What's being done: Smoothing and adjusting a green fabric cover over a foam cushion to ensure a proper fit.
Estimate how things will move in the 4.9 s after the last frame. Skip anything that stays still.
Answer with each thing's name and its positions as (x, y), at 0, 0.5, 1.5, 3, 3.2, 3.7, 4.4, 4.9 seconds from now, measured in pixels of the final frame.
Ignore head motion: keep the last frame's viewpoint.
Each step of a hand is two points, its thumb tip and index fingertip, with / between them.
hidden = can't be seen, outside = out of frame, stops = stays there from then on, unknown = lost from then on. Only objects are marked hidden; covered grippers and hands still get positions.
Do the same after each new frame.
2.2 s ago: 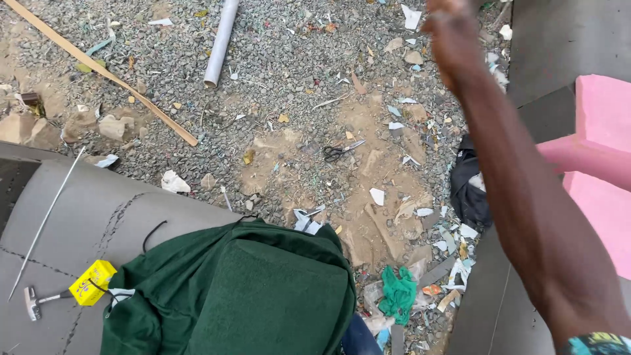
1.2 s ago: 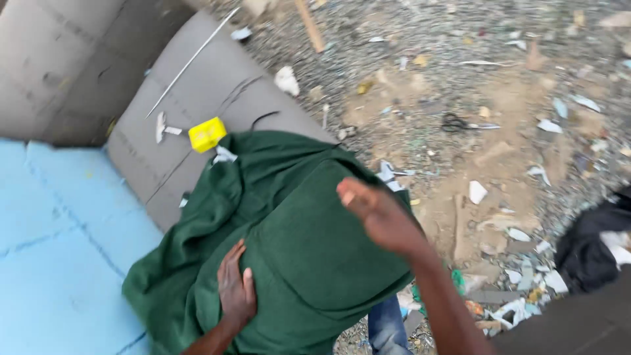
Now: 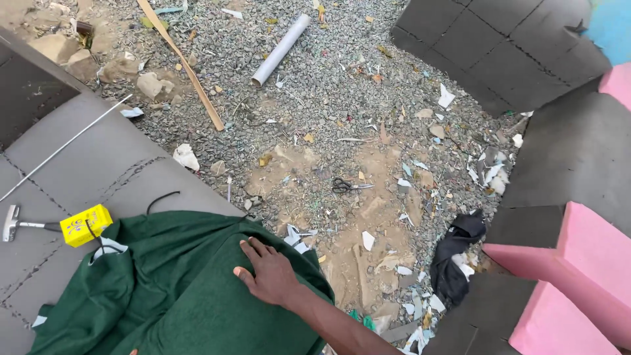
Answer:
green fabric cover: (192, 291) (192, 291) (192, 291) (120, 336) (102, 338) (94, 340) (78, 345) outside
right hand: (237, 268)/(241, 241) (296, 212)/(286, 211) (447, 96)/(451, 79) (267, 280)/(229, 232) (262, 288)/(221, 236) (239, 344)/(166, 291) outside/(163, 315) outside/(164, 316)

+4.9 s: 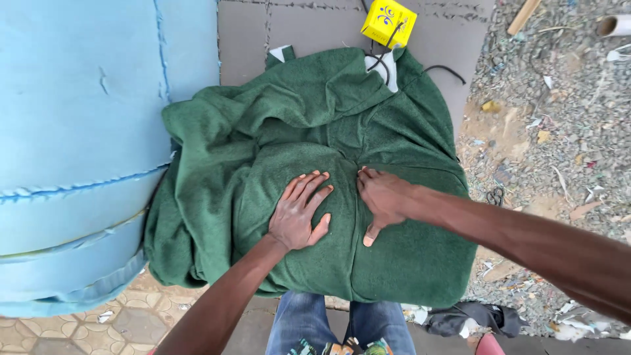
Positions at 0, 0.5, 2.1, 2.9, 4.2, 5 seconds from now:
green fabric cover: (320, 173) (319, 181) (376, 174) (338, 186) (333, 193) (356, 187)
left hand: (330, 214)/(334, 188) (329, 214)/(332, 189) (314, 197)/(309, 180) (342, 213)/(330, 224) (360, 219)/(357, 218) (340, 196)/(355, 174)
right hand: (367, 252)/(364, 185) (348, 278)/(359, 205) (457, 266)/(493, 250) (358, 248)/(362, 222) (359, 240)/(358, 216) (443, 280)/(438, 256)

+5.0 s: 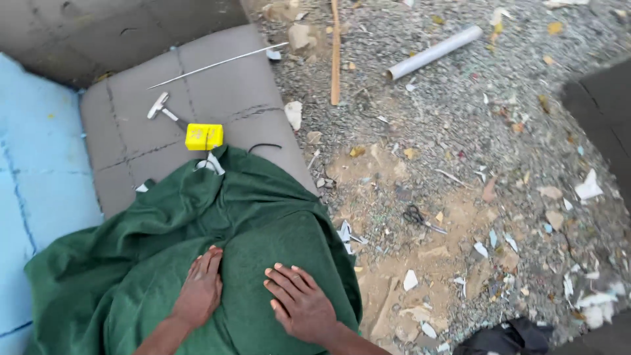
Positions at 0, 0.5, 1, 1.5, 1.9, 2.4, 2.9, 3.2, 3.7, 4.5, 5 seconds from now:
green fabric cover: (207, 261) (209, 266) (207, 275) (205, 278) (216, 270) (207, 272) (209, 263) (211, 260) (209, 258) (224, 266) (216, 266)
left hand: (217, 277)/(222, 252) (225, 264)/(229, 259) (235, 248)/(242, 247) (232, 237)/(238, 242) (228, 232)/(234, 236) (228, 240)/(231, 248) (224, 245)/(231, 251) (225, 245)/(231, 246) (223, 242)/(228, 242) (235, 261)/(233, 261) (237, 252)/(235, 253)
right hand: (271, 300)/(264, 281) (270, 301)/(266, 283) (264, 302)/(260, 283) (239, 281)/(232, 264) (228, 234)/(238, 238) (260, 259)/(255, 239) (227, 255)/(245, 238) (237, 233)/(231, 238) (230, 236)/(231, 240) (241, 205)/(239, 202) (243, 196)/(241, 198)

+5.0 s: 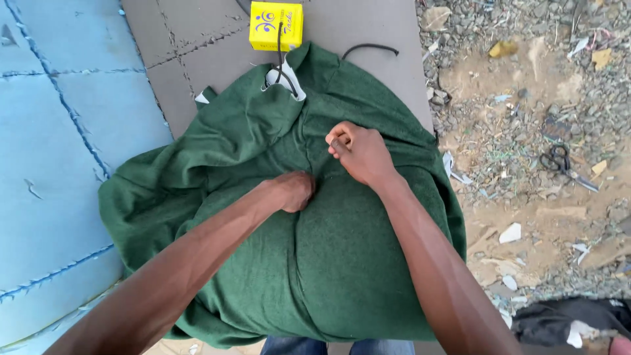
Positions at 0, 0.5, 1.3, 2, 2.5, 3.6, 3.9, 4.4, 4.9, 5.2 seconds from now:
green fabric cover: (291, 202) (292, 205) (289, 215) (273, 261) (274, 239) (265, 268) (265, 302) (283, 289) (306, 297) (305, 265)
left hand: (315, 191)/(312, 190) (316, 177)/(311, 181) (296, 228)/(292, 214) (288, 289)/(300, 278) (297, 253)/(302, 245) (287, 285)/(282, 282) (286, 294)/(294, 280) (302, 251)/(302, 224) (296, 306)/(298, 284) (297, 283)/(289, 275)
right hand: (333, 143)/(329, 144) (413, 214)/(418, 194) outside/(349, 354) (292, 311)/(302, 284) (405, 344)/(427, 332) (301, 232)/(307, 210) (276, 341)/(286, 318) outside/(312, 349) (329, 337)/(331, 326) (361, 272)/(352, 262)

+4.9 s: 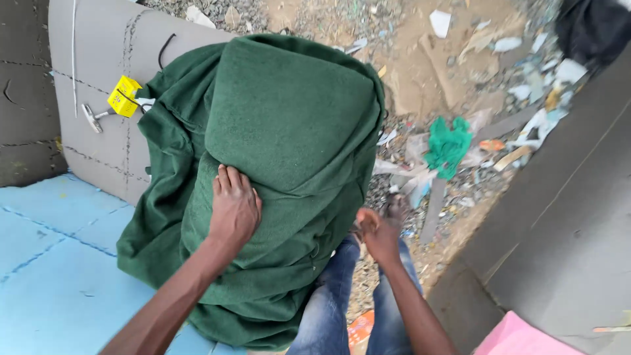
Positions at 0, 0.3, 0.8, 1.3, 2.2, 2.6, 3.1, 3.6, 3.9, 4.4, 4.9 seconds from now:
green fabric cover: (256, 182) (272, 185) (278, 180) (288, 173) (284, 167) (290, 168) (288, 173) (303, 166) (293, 159) (307, 154) (321, 158)
left hand: (255, 194)/(237, 178) (254, 187)/(241, 187) (250, 181)/(234, 185) (249, 191)/(235, 192) (259, 183)/(244, 190) (257, 188)/(241, 191) (245, 184)/(233, 184) (338, 117)/(340, 96) (334, 113)/(338, 93) (334, 114)/(337, 91) (354, 186)/(346, 176)
right hand: (362, 219)/(360, 213) (346, 161)/(340, 166) (364, 185)/(358, 188) (373, 104)/(367, 104) (376, 95)/(372, 110) (345, 185)/(351, 174) (344, 194)/(348, 193) (341, 190)/(344, 182) (327, 185)/(330, 181) (333, 186)/(335, 181) (338, 188)/(344, 187)

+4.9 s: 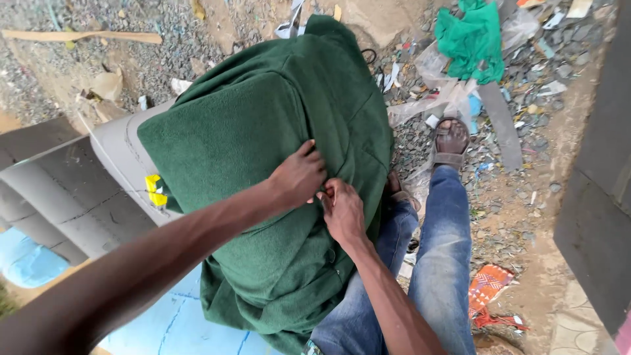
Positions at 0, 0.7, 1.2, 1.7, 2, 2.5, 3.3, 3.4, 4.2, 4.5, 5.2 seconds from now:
green fabric cover: (281, 177) (275, 170) (274, 169) (271, 172) (261, 186) (255, 186) (270, 142) (270, 139) (265, 146) (255, 167) (241, 184)
left hand: (329, 186)/(318, 180) (326, 181)/(322, 176) (331, 127)/(329, 131) (348, 124)/(339, 130) (247, 156)/(242, 143) (247, 148)/(255, 139) (289, 172)/(290, 151) (288, 174)/(287, 153) (257, 145)/(266, 120) (260, 140)/(266, 124) (274, 258)/(274, 231)
right hand: (319, 194)/(327, 187) (326, 188)/(329, 179) (315, 183)/(321, 181) (315, 183)/(312, 178) (303, 197)/(301, 195) (290, 210)/(301, 185) (284, 172)/(291, 156) (285, 171)/(294, 153) (303, 200)/(302, 182) (319, 193)/(320, 182) (304, 231)/(293, 210)

